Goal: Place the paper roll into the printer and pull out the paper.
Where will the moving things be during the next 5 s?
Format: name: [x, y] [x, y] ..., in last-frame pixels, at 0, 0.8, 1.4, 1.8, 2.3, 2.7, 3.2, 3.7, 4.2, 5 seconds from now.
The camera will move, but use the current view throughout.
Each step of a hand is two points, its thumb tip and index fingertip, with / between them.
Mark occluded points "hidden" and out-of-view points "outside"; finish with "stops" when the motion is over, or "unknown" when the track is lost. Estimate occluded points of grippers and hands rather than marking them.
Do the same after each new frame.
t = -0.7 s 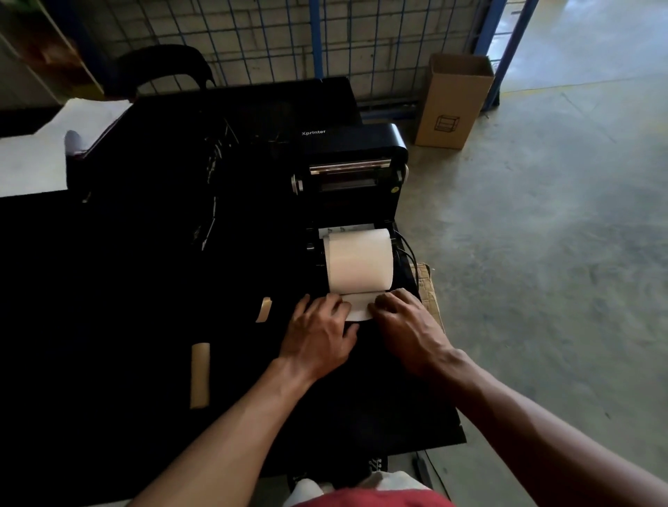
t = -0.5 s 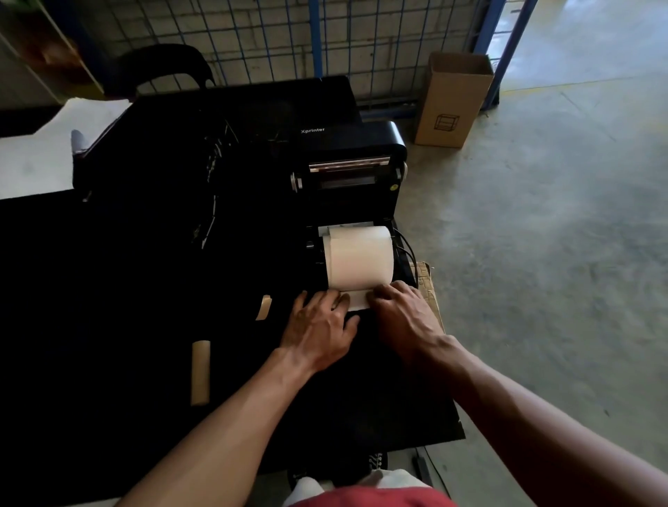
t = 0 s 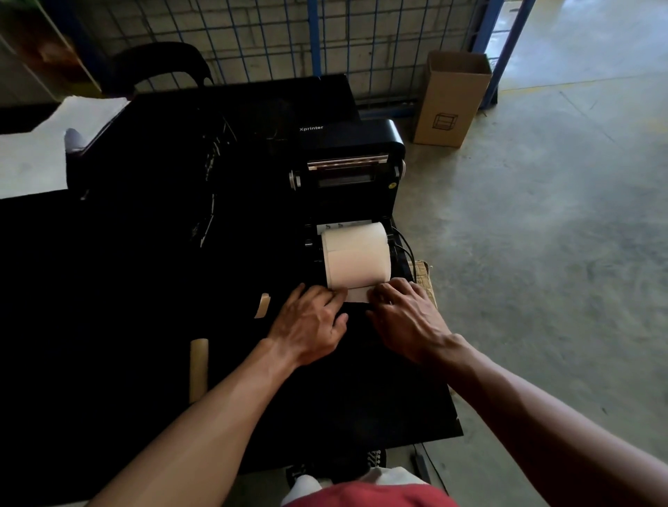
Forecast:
left hand: [344, 315]/[339, 294] [342, 324]/[339, 315] [342, 349]/[344, 324] [337, 349]/[348, 331] [345, 372]/[348, 364] [348, 371]/[355, 344] [347, 350]/[349, 348] [342, 356]/[342, 351] [341, 339]/[342, 337] [289, 216]/[280, 206]
right hand: [368, 312]/[375, 304] [371, 329]/[376, 312] [379, 343]/[377, 322] [389, 349]/[377, 326] [397, 374]/[383, 351] [393, 373]/[379, 331] [388, 340]/[379, 330] [395, 342]/[388, 340] [393, 325]/[386, 330] [379, 219]/[380, 226]

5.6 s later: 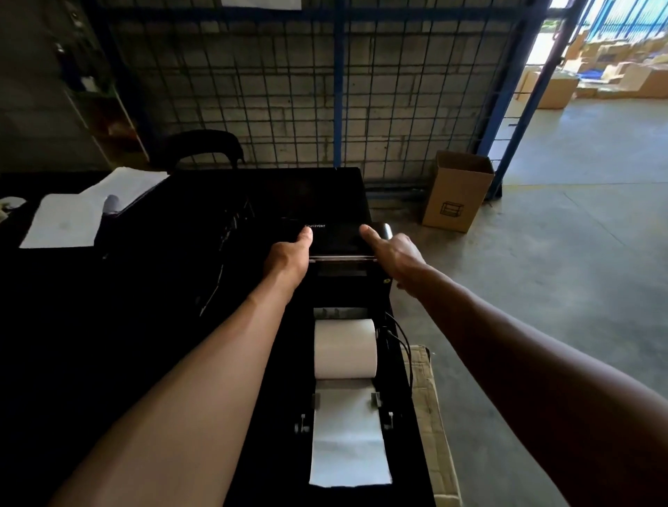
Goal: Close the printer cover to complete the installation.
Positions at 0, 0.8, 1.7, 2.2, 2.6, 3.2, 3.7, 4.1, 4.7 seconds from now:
black printer cover: [343, 254] [352, 296] [349, 369] stops
left hand: [309, 223]/[301, 251] [309, 291]/[301, 304] [313, 409]/[296, 431] [312, 412]/[291, 411] [312, 412]/[287, 412] [309, 413]/[287, 406] [313, 413]/[289, 409] [314, 415]/[291, 412] [308, 414]/[282, 402]
right hand: [362, 221]/[385, 245] [366, 290]/[392, 307] [370, 442]/[387, 405] [391, 426]/[393, 412] [395, 423]/[391, 408] [390, 419]/[395, 398] stops

